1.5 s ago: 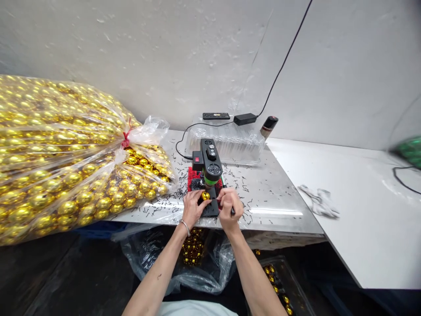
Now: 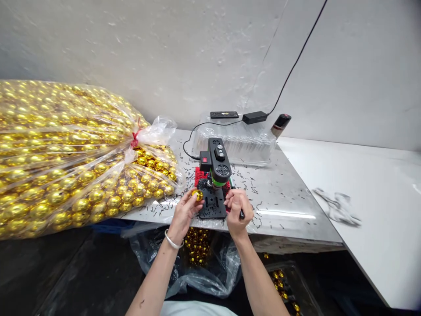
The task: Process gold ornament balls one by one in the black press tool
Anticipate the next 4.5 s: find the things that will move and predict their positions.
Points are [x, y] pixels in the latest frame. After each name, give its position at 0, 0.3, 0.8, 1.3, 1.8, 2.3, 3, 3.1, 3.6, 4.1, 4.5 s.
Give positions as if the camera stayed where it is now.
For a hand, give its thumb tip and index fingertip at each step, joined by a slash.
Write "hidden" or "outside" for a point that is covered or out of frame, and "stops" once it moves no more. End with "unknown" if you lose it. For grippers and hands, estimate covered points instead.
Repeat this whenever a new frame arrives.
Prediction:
gold ornament ball: [197, 195] [206, 196] [212, 199] [213, 198] [212, 209] hidden hidden hidden hidden hidden hidden
gold ornament ball: hidden hidden hidden hidden hidden hidden [181, 185] [197, 193] [202, 196] [211, 198] [213, 197]
black press lever handle: [239, 209] [239, 210] [238, 212] [233, 213] [245, 202] [240, 208] [239, 209] [240, 208] [241, 208] [244, 203] [234, 213]
left hand: [198, 194]/[195, 188] [209, 196]/[206, 190] [214, 201]/[213, 193] [214, 200]/[213, 193] [216, 215]/[214, 203] [176, 182]/[179, 178] [188, 185]/[185, 181] [201, 194]/[196, 190] [204, 196]/[201, 193] [212, 200]/[209, 193] [214, 200]/[213, 193]
right hand: [235, 198]/[227, 206] [235, 199]/[227, 209] [233, 202]/[227, 211] [231, 209]/[224, 213] [239, 190]/[231, 201] [236, 195]/[228, 204] [236, 197]/[227, 205] [236, 198]/[227, 205] [236, 197]/[228, 206] [239, 191]/[231, 203] [232, 206]/[225, 213]

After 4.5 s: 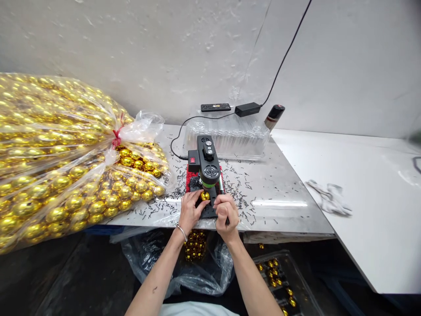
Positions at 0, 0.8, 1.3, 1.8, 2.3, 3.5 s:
gold ornament ball: hidden hidden hidden [160, 171] [192, 194] [206, 195]
black press lever handle: [226, 214] [235, 204] [231, 209] [230, 211] [230, 211] [225, 213]
left hand: [206, 199]/[206, 191] [205, 206]/[202, 196] [167, 184]/[172, 179] [168, 172]/[168, 172] [194, 193]/[191, 190] [208, 198]/[205, 191]
right hand: [223, 207]/[216, 214] [228, 192]/[221, 204] [227, 196]/[218, 205] [225, 198]/[218, 206] [226, 200]/[218, 209] [222, 208]/[216, 214]

